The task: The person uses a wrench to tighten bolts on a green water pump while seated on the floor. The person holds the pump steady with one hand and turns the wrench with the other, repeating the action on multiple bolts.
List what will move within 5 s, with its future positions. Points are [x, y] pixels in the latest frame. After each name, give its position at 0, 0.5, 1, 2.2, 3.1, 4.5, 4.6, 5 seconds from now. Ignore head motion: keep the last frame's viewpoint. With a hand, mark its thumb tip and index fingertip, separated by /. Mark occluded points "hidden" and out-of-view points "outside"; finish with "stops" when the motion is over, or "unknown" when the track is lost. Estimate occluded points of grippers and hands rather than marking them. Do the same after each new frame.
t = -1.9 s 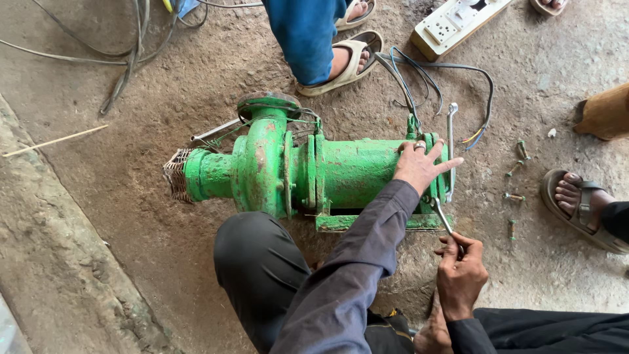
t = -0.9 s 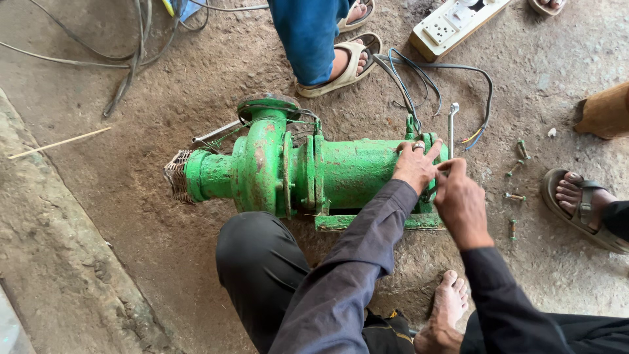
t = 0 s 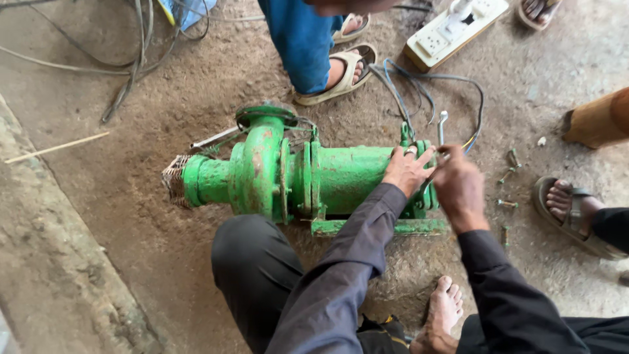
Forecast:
short open-end wrench: [430, 177] [441, 225] [436, 229] [425, 187] [440, 222] [453, 207] [442, 223] [427, 227]
left hand: [420, 171]/[438, 165] [418, 172]/[452, 163] [418, 177]/[454, 163] [415, 177]/[419, 172] [416, 179]/[451, 164] stops
right hand: [440, 154]/[444, 149] [445, 240]/[451, 238] [440, 242]/[446, 240] [429, 166]/[438, 164] [446, 233]/[448, 226] [464, 208]/[461, 207] [453, 228]/[450, 224] [434, 243]/[434, 234]

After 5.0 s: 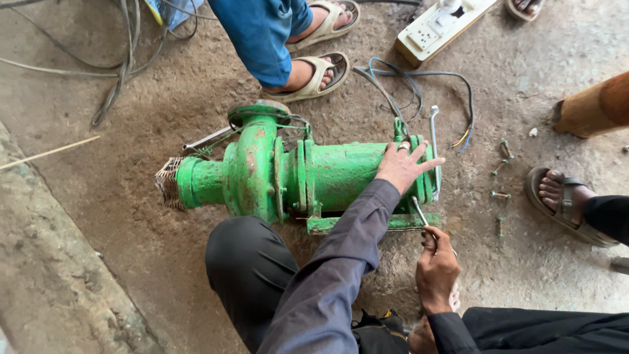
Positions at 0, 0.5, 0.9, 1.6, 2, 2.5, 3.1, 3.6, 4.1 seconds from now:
short open-end wrench: [425, 221] [428, 219] [429, 201] [446, 204] [432, 227] [432, 223] [427, 182] [444, 183] [432, 222]
left hand: [413, 170]/[447, 157] [415, 164]/[448, 155] [414, 165]/[447, 155] [409, 174]/[448, 160] [411, 169]/[447, 159] [412, 169]/[448, 157] [407, 175]/[415, 168] [413, 163]/[450, 152] [412, 169]/[447, 157]
right hand: [432, 236]/[432, 227] [431, 234]/[434, 223] [435, 205]/[438, 200] [455, 203]/[456, 200] [438, 239]/[440, 232] [437, 236]/[439, 230] [429, 163]/[433, 158] [456, 179]/[455, 174] [440, 234]/[439, 226]

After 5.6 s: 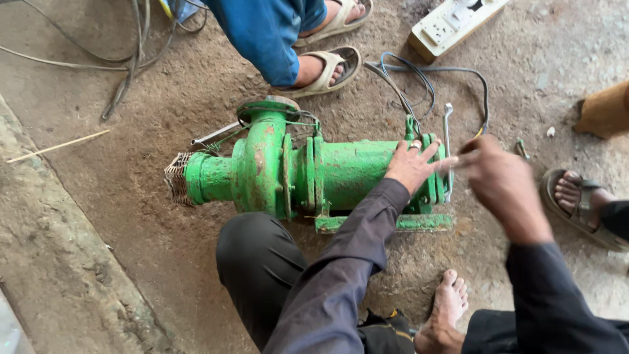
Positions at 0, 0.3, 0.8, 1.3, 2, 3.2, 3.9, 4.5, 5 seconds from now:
short open-end wrench: [460, 162] [451, 224] [435, 226] [429, 185] [436, 184] [472, 204] [449, 181] [446, 174] [444, 174]
long ring spanner: [448, 151] [448, 151] [448, 151] [448, 151] [448, 151] [448, 151] [461, 156] [463, 161] [458, 156]
left hand: [419, 165]/[456, 156] [418, 172]/[455, 161] [405, 189]/[456, 161] [420, 169]/[454, 159] [418, 172]/[434, 161] [419, 207]/[448, 161] [419, 202]/[445, 153] [409, 203]/[445, 155] [410, 206]/[452, 153]
right hand: [475, 158]/[473, 153] [461, 228]/[459, 219] [439, 240]/[438, 231] [432, 180]/[431, 177] [438, 173]/[442, 168] [461, 210]/[456, 211] [446, 187]/[443, 195] [441, 192]/[445, 191] [439, 191]/[445, 190]

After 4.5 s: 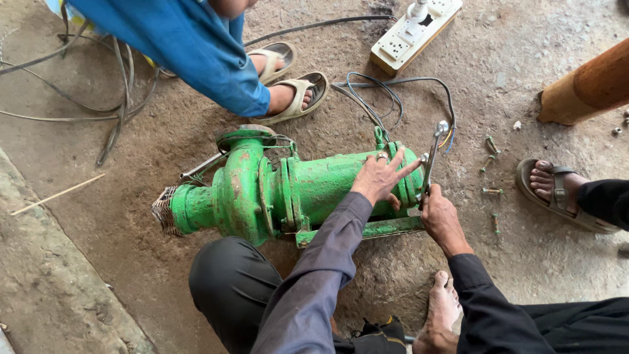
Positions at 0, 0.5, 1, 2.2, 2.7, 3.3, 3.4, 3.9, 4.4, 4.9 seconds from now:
short open-end wrench: [427, 177] [427, 178] [427, 175] [416, 214] [414, 184] [456, 233] [445, 232] [422, 223] [422, 220] [418, 186]
long ring spanner: [431, 163] [430, 159] [418, 159] [423, 165] stops
left hand: [393, 210]/[421, 159] [394, 212]/[425, 157] [386, 224]/[407, 161] [355, 240]/[348, 192] [352, 237]/[345, 192] [349, 244]/[343, 198] [350, 242]/[344, 198] [353, 241]/[347, 196] [355, 240]/[347, 193] [357, 237]/[350, 194]
right hand: [424, 195]/[428, 194] [423, 195]/[430, 194] [427, 187]/[432, 188] [415, 214]/[422, 207] [408, 164]/[413, 158] [466, 246]/[464, 236] [457, 244]/[455, 235] [427, 238]/[428, 229] [424, 230]/[427, 219] [417, 167]/[414, 160]

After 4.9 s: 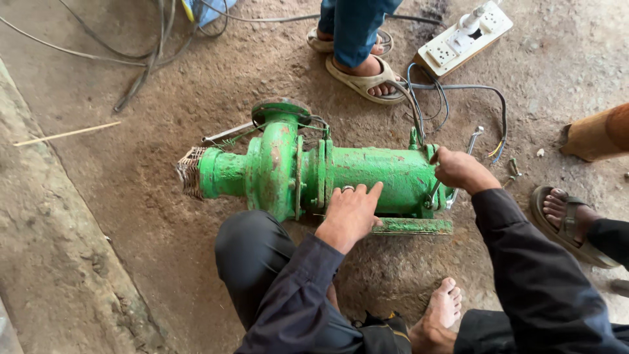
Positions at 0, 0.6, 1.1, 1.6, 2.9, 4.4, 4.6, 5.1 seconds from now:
short open-end wrench: [435, 185] [447, 217] [439, 214] [435, 183] [455, 135] [476, 181] [474, 185] [483, 191]
long ring spanner: [465, 165] [465, 165] [465, 165] [465, 165] [465, 165] [452, 160] [456, 160] [455, 148]
right hand: [438, 166]/[434, 160] [456, 227]/[454, 218] [443, 224]/[442, 215] [441, 165]/[437, 153] [476, 133]/[477, 126] [461, 195]/[459, 190] [463, 195]/[459, 190] [484, 203]/[481, 201]

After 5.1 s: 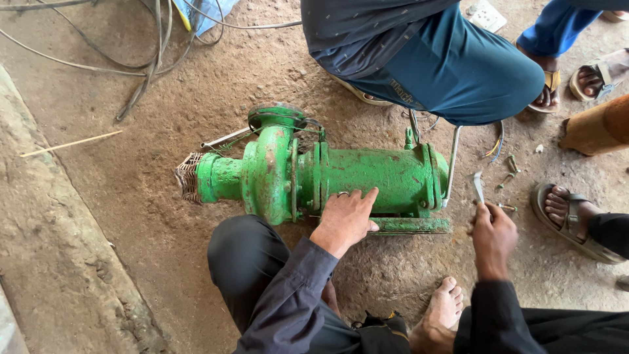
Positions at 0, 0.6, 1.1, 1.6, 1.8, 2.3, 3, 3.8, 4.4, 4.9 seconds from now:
short open-end wrench: [481, 196] [436, 222] [435, 191] [435, 194] [437, 183] [445, 215] [428, 224] [426, 183] [443, 155] [437, 222]
right hand: [482, 207]/[479, 205] [438, 234]/[443, 236] [441, 166]/[443, 157] [439, 179]/[443, 179] [447, 162]/[449, 161] [455, 225]/[456, 222] [428, 243]/[433, 233] [428, 161]/[430, 153] [460, 161]/[465, 162] [444, 234]/[446, 227]

